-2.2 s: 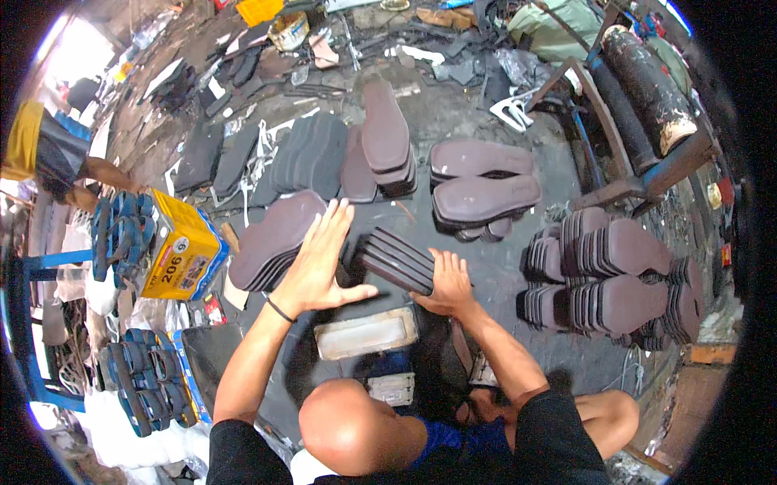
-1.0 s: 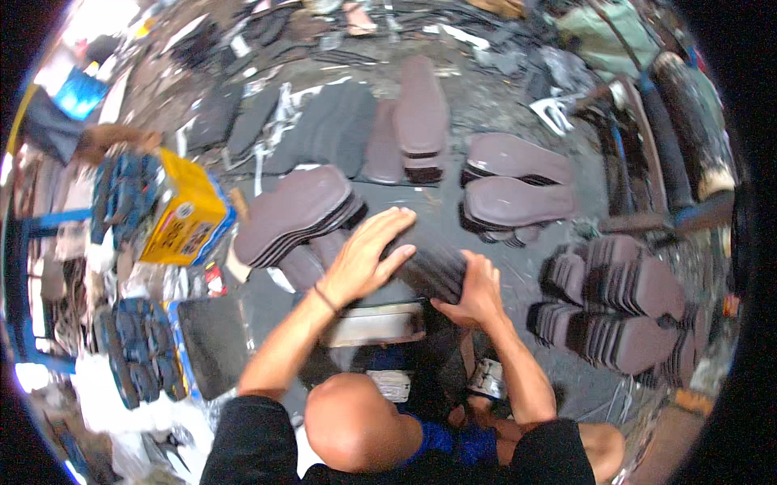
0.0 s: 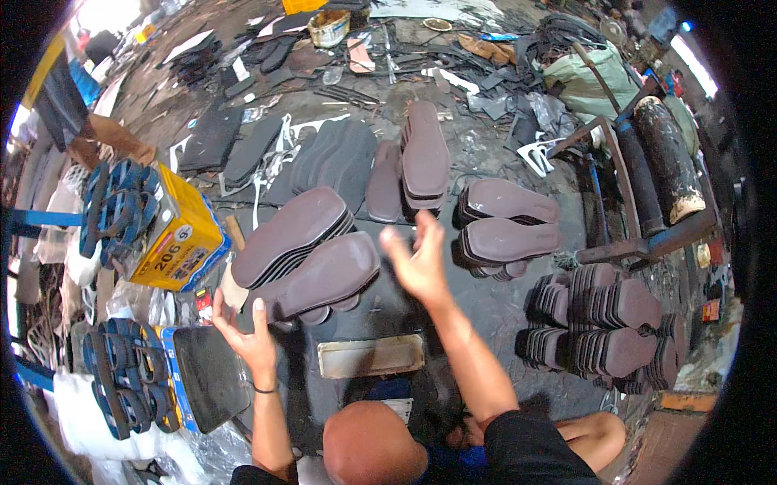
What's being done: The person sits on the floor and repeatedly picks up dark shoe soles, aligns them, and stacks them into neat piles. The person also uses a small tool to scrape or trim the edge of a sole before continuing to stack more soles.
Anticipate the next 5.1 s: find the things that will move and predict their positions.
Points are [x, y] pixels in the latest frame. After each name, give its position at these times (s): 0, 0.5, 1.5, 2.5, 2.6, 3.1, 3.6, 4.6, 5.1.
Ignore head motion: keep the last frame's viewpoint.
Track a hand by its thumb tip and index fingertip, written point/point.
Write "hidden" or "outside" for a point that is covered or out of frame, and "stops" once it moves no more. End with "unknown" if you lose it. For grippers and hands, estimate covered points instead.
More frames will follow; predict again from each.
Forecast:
stack of brown soles: [425, 153] [428, 146] [450, 308] [438, 288] [453, 291] [448, 301] [394, 301] [275, 283] [275, 283]
single dark sole: hidden hidden hidden [387, 331] [380, 332] [358, 333] stops
stack of gray-backed brown soles: [330, 160] [330, 160] [330, 160] [330, 160] [330, 160] [330, 160] [330, 160] [342, 159] [356, 163]
left hand: [270, 295]/[235, 283] [416, 159]/[400, 173] [435, 323]/[434, 283] [388, 318]/[379, 319] [372, 334]/[357, 325] [453, 340]/[457, 249] [391, 313]/[366, 264] [340, 168]/[299, 140] [353, 180]/[318, 159]
right hand: [384, 233]/[422, 213] [424, 158]/[436, 173] [467, 350]/[513, 274] [420, 319]/[468, 285] [423, 318]/[468, 283] [423, 326]/[459, 282] [401, 340]/[400, 278] [413, 308]/[422, 297] [415, 316]/[421, 303]

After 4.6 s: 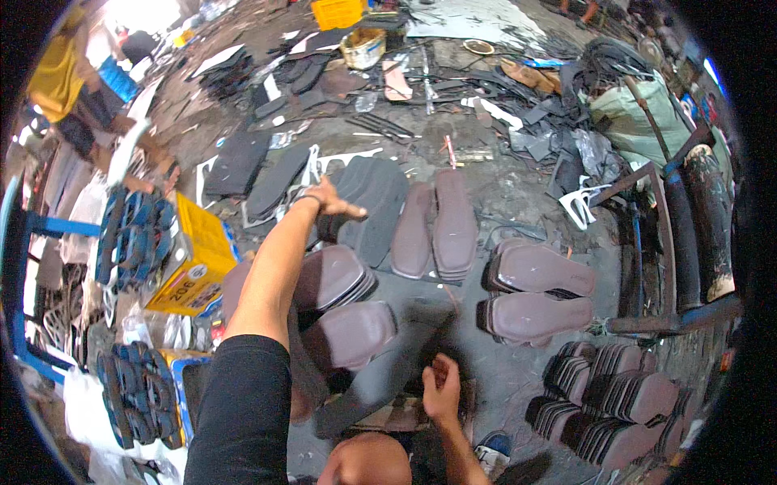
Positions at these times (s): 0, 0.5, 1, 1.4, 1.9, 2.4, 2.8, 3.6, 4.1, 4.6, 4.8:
single dark sole: [376, 382] [376, 382] [376, 382] [376, 382] [376, 382] [376, 382] [376, 382] [376, 382] [381, 421] [465, 207] [462, 206]
stack of gray-backed brown soles: [367, 206] [380, 210] [390, 218] [386, 214] [472, 257] [459, 367] [453, 380] [324, 305] stops
left hand: [364, 216]/[324, 179] [377, 229]/[343, 199] [393, 239]/[368, 202] [404, 235]/[363, 192] [408, 245]/[467, 220] [456, 417]/[501, 362] [441, 438]/[459, 363] [263, 356]/[256, 336] [353, 449]/[357, 418] [296, 372]/[271, 332] [318, 348]/[287, 292]
right hand: [427, 369]/[438, 357] [426, 378]/[436, 365] [434, 378]/[442, 364] [429, 380]/[437, 367] [553, 386]/[571, 327] [453, 406]/[496, 371] [450, 404]/[492, 371] [363, 299]/[381, 287] [427, 422]/[410, 389] [477, 226]/[504, 201] [468, 221]/[488, 200]

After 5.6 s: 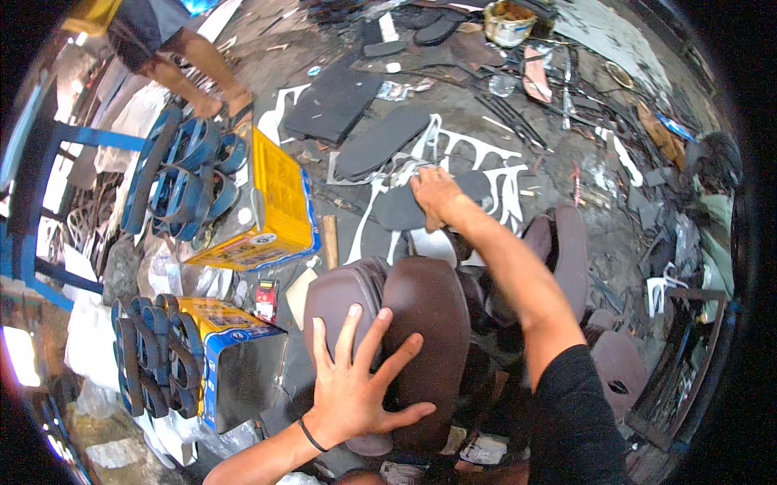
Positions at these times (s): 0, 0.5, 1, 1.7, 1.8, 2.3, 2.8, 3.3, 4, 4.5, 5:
gray-backed sole: [427, 200] [378, 143] [527, 162] [558, 248] [548, 248] hidden hidden hidden hidden hidden hidden
gray-backed sole: [382, 141] [394, 136] [505, 191] [529, 248] [522, 249] hidden hidden hidden hidden hidden hidden
stack of brown soles: [568, 255] [568, 255] [568, 255] [567, 268] [562, 267] [647, 218] outside [521, 467] [503, 473] [516, 439] [515, 468]
left hand: [428, 407]/[419, 341] [427, 414]/[416, 341] [411, 417]/[391, 353] [541, 309]/[534, 273] [538, 313]/[530, 274] [575, 203]/[545, 177] unknown
right hand: [438, 216]/[415, 177] [380, 169]/[358, 140] [492, 204]/[481, 195] [560, 263]/[567, 268] [558, 266]/[562, 275] [612, 230]/[658, 194] outside/[612, 438] [504, 469]/[549, 457] [507, 461]/[519, 458] [485, 458]/[524, 434] [477, 452]/[524, 438]

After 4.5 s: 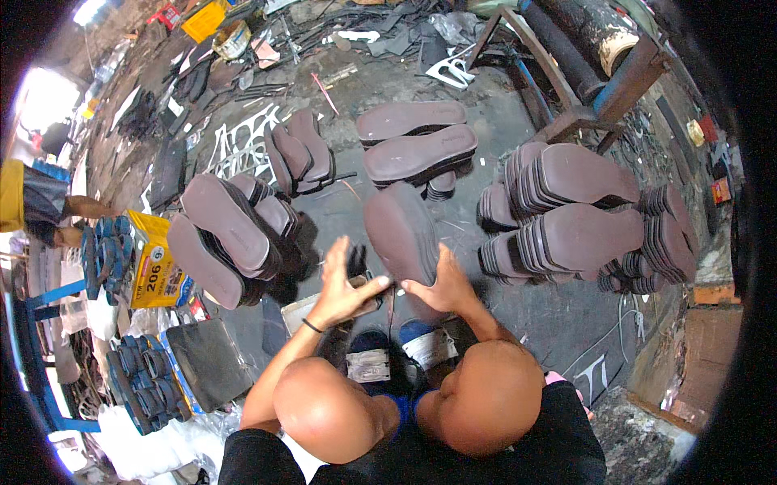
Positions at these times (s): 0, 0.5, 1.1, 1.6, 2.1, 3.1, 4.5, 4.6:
stack of brown soles: [404, 246] [408, 258] [374, 239] [262, 227] [192, 226] stops
small stack of brown soles: [299, 152] [299, 152] [299, 152] [299, 152] [299, 152] [283, 133] [413, 263] [409, 261]
left hand: [385, 284]/[356, 239] [406, 298]/[392, 212] [367, 275]/[366, 232] [237, 282]/[236, 198] [172, 232]/[183, 225] [311, 288]/[310, 261] [393, 264]/[386, 205] [398, 268]/[392, 202]
right hand: [408, 287]/[433, 247] [413, 295]/[436, 249] [416, 224]/[407, 201] [415, 244]/[409, 242] [323, 211]/[332, 198] [295, 157]/[320, 116] [420, 306]/[447, 254] [415, 306]/[445, 253]

